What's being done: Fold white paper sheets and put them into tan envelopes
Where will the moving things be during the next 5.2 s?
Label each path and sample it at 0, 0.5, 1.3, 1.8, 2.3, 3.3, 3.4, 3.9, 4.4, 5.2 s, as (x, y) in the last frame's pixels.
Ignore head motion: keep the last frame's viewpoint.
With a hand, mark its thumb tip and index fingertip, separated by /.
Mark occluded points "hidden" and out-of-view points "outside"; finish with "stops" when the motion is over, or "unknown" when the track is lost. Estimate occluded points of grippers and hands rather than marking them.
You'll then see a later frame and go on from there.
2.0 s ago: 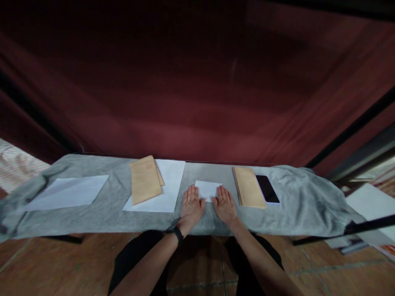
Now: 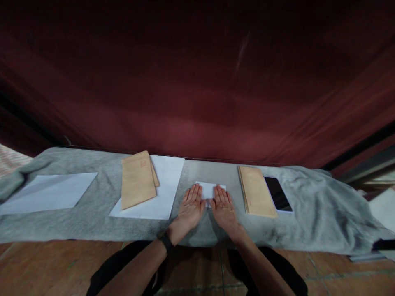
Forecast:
left hand: (203, 201)/(201, 189) (200, 195)/(201, 186) (209, 208)/(211, 196) (212, 210)/(212, 196) (209, 204)/(206, 190) (201, 200)/(205, 193) (202, 200)/(207, 196) (202, 202)/(207, 198) (198, 205)/(207, 199) (212, 219)/(210, 201)
right hand: (213, 201)/(215, 189) (221, 193)/(218, 183) (223, 211)/(216, 211) (211, 204)/(210, 192) (216, 199)/(215, 188) (218, 200)/(215, 186) (219, 198)/(215, 186) (228, 196)/(222, 194) (234, 198)/(224, 194) (212, 208)/(211, 196)

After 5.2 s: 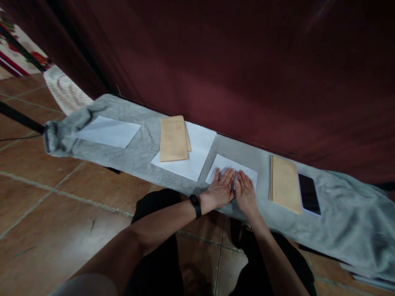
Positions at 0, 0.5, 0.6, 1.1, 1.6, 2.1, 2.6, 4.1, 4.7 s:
left hand: (234, 192)/(235, 177) (233, 191)/(234, 177) (233, 192)/(233, 177) (233, 194)/(231, 177) (232, 193)/(230, 178) (226, 184)/(230, 173) (229, 174)/(230, 163) (222, 171)/(221, 159) (213, 169)/(220, 160)
right hand: (237, 184)/(236, 173) (237, 185)/(242, 174) (238, 186)/(245, 175) (240, 186)/(247, 177) (232, 182)/(232, 172) (232, 182)/(233, 171) (237, 180)/(240, 170) (238, 182)/(244, 172) (238, 183)/(243, 173)

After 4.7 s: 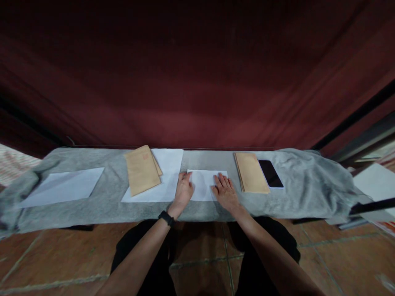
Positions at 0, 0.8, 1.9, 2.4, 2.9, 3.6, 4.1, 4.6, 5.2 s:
left hand: (188, 184)/(192, 173) (211, 200)/(211, 188) (211, 201)/(209, 186) (206, 196)/(204, 183) (210, 183)/(209, 175) (206, 186)/(199, 175) (206, 187)/(200, 176) (204, 186)/(201, 174) (206, 187)/(207, 176)

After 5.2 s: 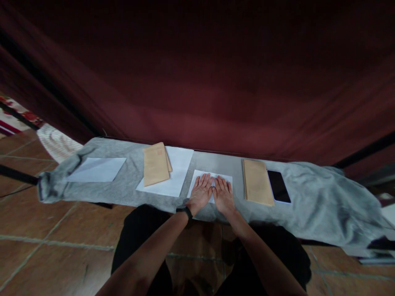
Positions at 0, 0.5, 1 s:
left hand: (210, 188)/(212, 179) (205, 185)/(202, 174) (214, 200)/(214, 188)
right hand: (214, 189)/(214, 180) (218, 187)/(223, 178) (218, 188)/(224, 178)

